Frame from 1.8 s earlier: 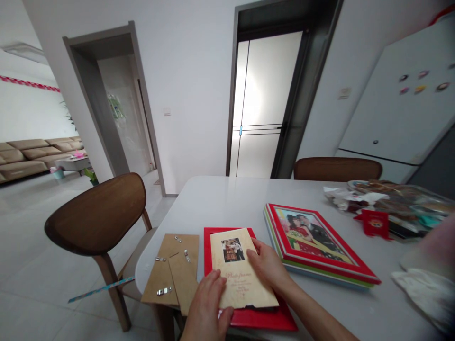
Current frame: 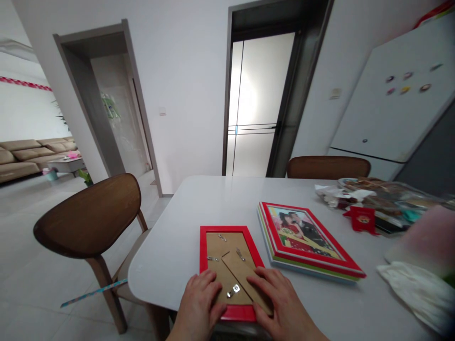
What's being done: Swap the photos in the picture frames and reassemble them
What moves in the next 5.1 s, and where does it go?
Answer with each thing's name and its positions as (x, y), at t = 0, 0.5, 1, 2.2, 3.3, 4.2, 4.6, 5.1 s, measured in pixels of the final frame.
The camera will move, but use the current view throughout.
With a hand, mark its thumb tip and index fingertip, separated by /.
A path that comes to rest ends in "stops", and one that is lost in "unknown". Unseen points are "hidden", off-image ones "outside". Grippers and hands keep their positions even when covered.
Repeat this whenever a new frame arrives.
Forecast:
red picture frame: (231, 271) (229, 270) (230, 269) (231, 272) (229, 272) (281, 226) (314, 228) (276, 221)
purple family photo with cream backing sheet: hidden hidden hidden hidden hidden (282, 224) (312, 226) (276, 218)
red picture frame: (304, 234) (304, 234) (304, 234) (304, 234) (304, 234) (304, 234) (304, 234) (270, 251)
lime green picture frame with photo: (306, 264) (306, 264) (306, 264) (306, 264) (306, 264) (306, 264) (306, 264) (284, 252)
left hand: (222, 303)/(224, 288) (229, 324)/(224, 301) (225, 326)/(222, 300) (227, 330)/(222, 304) (223, 318)/(221, 304) (272, 253)/(240, 222) (293, 245)/(282, 228) (261, 242)/(249, 227)
right hand: (256, 303)/(246, 279) (247, 299)/(235, 285) (235, 295)/(224, 288) (234, 249)/(232, 253) (223, 230)/(224, 235) (308, 226)/(293, 217) (328, 225)/(324, 221) (296, 229)/(285, 228)

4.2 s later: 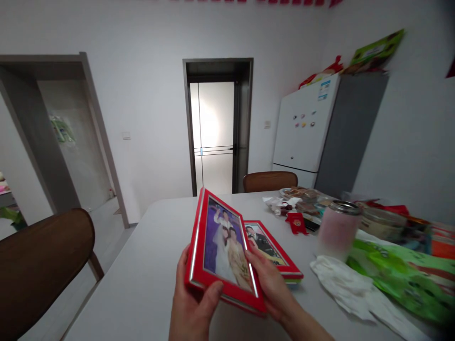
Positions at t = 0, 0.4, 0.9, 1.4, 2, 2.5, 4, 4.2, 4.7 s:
red picture frame: (226, 250) (259, 243) (232, 242) (183, 233) (164, 237) (164, 237) (189, 330) (192, 327) (193, 329)
purple family photo with cream backing sheet: (227, 248) (258, 242) (231, 239) (181, 231) (159, 239) (159, 239) hidden hidden hidden
red picture frame: (269, 248) (269, 248) (238, 272) (188, 256) hidden hidden (182, 237) stops
lime green picture frame with photo: (288, 278) (288, 278) (239, 275) (186, 260) hidden hidden (183, 260) stops
left hand: (217, 283)/(194, 252) (245, 265)/(237, 248) (220, 268)/(211, 252) (172, 259)/(164, 246) (185, 250)/(163, 211) (152, 236)/(172, 268) outside outside (166, 335)/(163, 299)
right hand: (251, 244)/(242, 237) (271, 237)/(269, 234) (249, 247)/(241, 247) (203, 230)/(198, 228) (186, 254)/(192, 209) (190, 233)/(187, 266) (217, 310)/(209, 287) (223, 309)/(214, 286) (216, 297)/(210, 294)

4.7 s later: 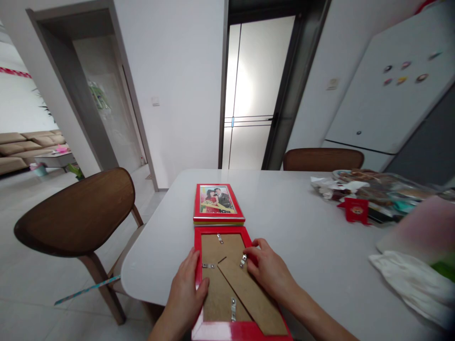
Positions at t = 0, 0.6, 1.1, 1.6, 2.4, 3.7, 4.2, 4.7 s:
red picture frame: (232, 281) (228, 283) (228, 283) (229, 281) (230, 283) (242, 280) (246, 280) (247, 280)
purple family photo with cream backing sheet: hidden hidden hidden hidden hidden (241, 279) (236, 268) (198, 278)
brown backing board with stand: (232, 278) (227, 279) (226, 279) (227, 278) (230, 280) (169, 280) (158, 285) (158, 285)
left hand: (203, 278)/(198, 251) (202, 278)/(199, 251) (202, 276)/(200, 251) (202, 277)/(199, 252) (202, 278)/(199, 251) (181, 275)/(178, 255) (245, 314)/(251, 276) (171, 303)/(167, 280)
right hand: (251, 260)/(244, 256) (221, 242)/(217, 238) (206, 263)/(206, 265) (241, 308)/(225, 298) (232, 286)/(223, 266) (263, 261)/(261, 238) (261, 256)/(262, 232) (268, 261)/(263, 246)

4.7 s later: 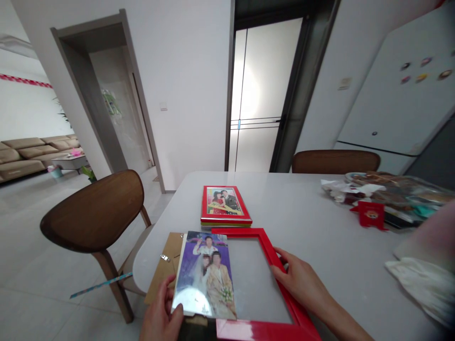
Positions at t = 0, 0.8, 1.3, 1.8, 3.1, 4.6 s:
purple family photo with cream backing sheet: (206, 275) (208, 272) (219, 260) (256, 274) (254, 271) hidden
brown backing board with stand: (169, 268) (169, 268) (169, 268) (169, 268) (199, 261) (253, 271)
left hand: (181, 297)/(176, 276) (205, 316)/(217, 277) unknown
right hand: (276, 263)/(270, 248) (228, 268)/(225, 241) (242, 250)/(233, 241) (266, 254)/(256, 241) (218, 296)/(208, 261) (269, 262)/(264, 267)

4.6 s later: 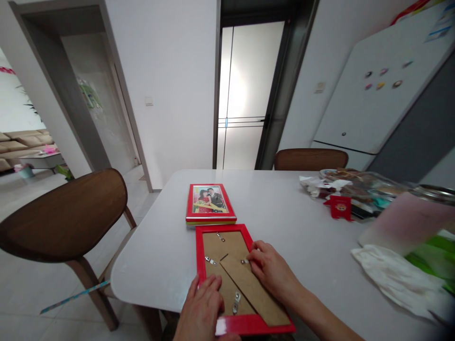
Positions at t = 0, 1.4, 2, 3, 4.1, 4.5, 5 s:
red picture frame: (233, 276) (230, 276) (231, 278) (272, 264) (297, 255) stops
purple family photo with cream backing sheet: hidden hidden hidden (275, 256) (297, 252) stops
red picture frame: (210, 201) (210, 201) (210, 201) (210, 201) (209, 202) (206, 227) (225, 286)
photo of couple in red dress and dark suit: (210, 199) (210, 199) (210, 199) (210, 199) (209, 200) (207, 224) hidden
left hand: outside/(224, 313) outside/(225, 314) outside/(224, 314) (282, 308)/(247, 257) unknown
right hand: (251, 258)/(247, 264) (213, 264)/(208, 269) (220, 233)/(221, 236) (282, 263)/(278, 246) (221, 224)/(218, 210) (215, 257)/(211, 245) (251, 260)/(246, 237)

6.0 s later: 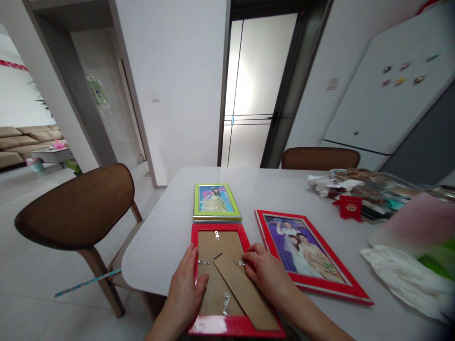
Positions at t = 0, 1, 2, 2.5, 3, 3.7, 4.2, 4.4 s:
red picture frame: (228, 278) (224, 276) (228, 276) (235, 280) (232, 274) stops
photo of couple in red dress and dark suit: hidden hidden hidden hidden (230, 269) (225, 255) (190, 265) (192, 266)
brown backing board with stand: (228, 274) (222, 274) (226, 273) (215, 263) (161, 265) (148, 265) stops
left hand: (201, 274)/(198, 248) (197, 272)/(196, 248) (199, 271)/(199, 247) (197, 251)/(201, 247) (152, 255)/(152, 258) (237, 295)/(243, 257) (164, 281)/(159, 260) (164, 284)/(165, 269)
right hand: (247, 261)/(241, 264) (210, 248)/(210, 249) (231, 287)/(223, 263) (231, 266)/(224, 244) (253, 256)/(246, 237) (248, 244)/(250, 221) (254, 254)/(248, 240) (254, 256)/(247, 244)

